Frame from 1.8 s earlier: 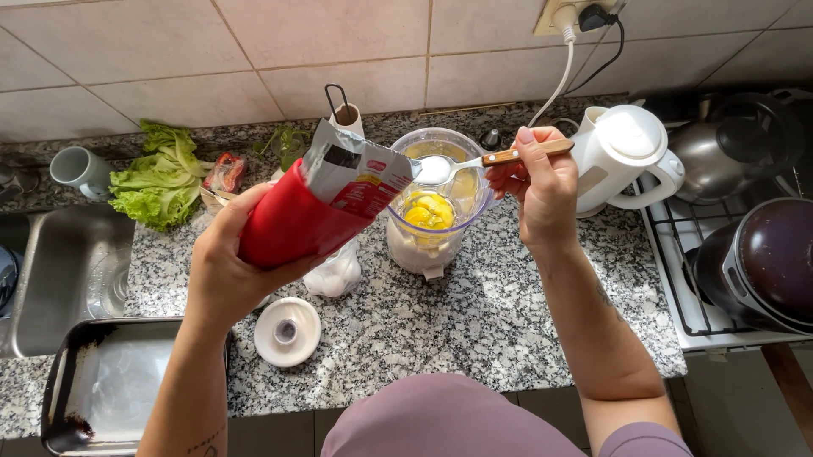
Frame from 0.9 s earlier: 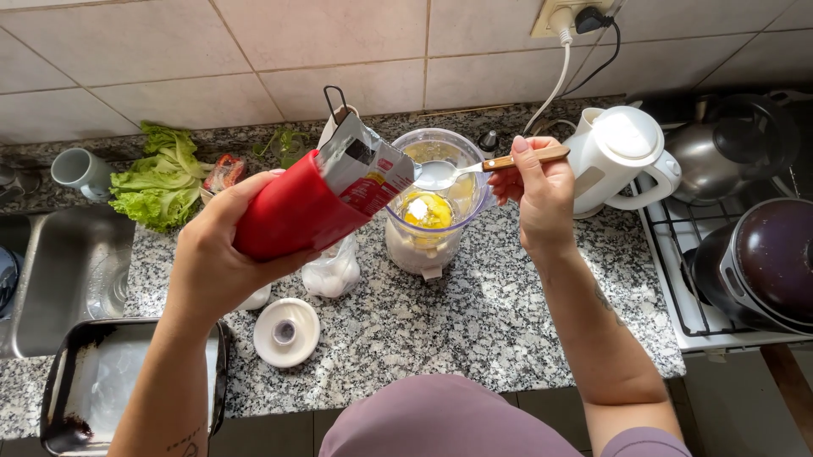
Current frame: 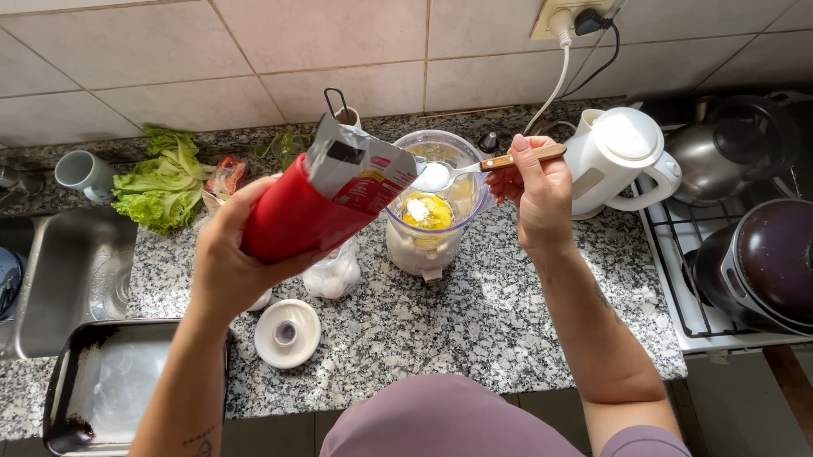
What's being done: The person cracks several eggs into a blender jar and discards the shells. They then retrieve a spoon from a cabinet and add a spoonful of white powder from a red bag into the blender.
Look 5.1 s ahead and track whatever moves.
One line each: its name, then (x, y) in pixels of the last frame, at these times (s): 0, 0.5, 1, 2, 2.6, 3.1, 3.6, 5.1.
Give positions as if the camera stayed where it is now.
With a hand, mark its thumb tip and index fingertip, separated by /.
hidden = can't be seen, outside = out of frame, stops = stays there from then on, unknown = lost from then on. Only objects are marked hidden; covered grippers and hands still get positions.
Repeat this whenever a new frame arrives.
right hand: (518, 140)/(516, 150) (510, 155)/(509, 159) (522, 137)/(519, 147) (523, 146)/(524, 152) (523, 132)/(520, 144) (518, 132)/(514, 144) (528, 132)/(522, 145) (516, 136)/(514, 146)

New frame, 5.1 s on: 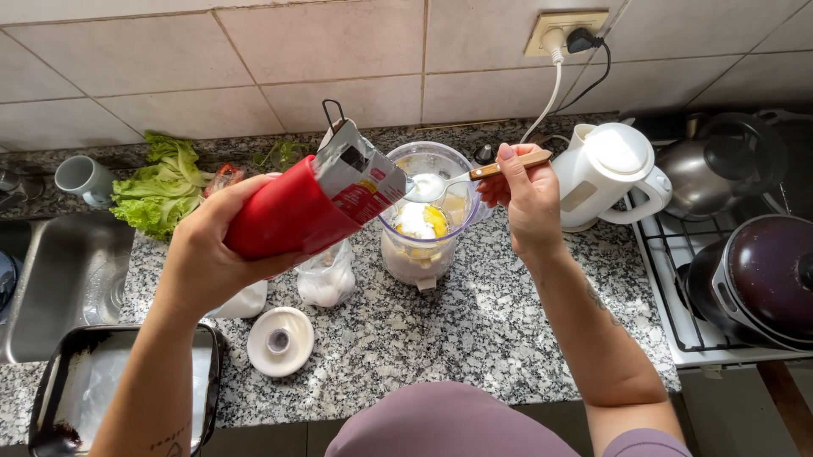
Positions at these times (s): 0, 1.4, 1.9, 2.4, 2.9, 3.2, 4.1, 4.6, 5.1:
right hand: (506, 149)/(504, 158) (506, 153)/(501, 163) (504, 169)/(505, 171) (507, 156)/(503, 166) (516, 155)/(510, 163) (503, 166)/(501, 170) (513, 157)/(510, 163) stops

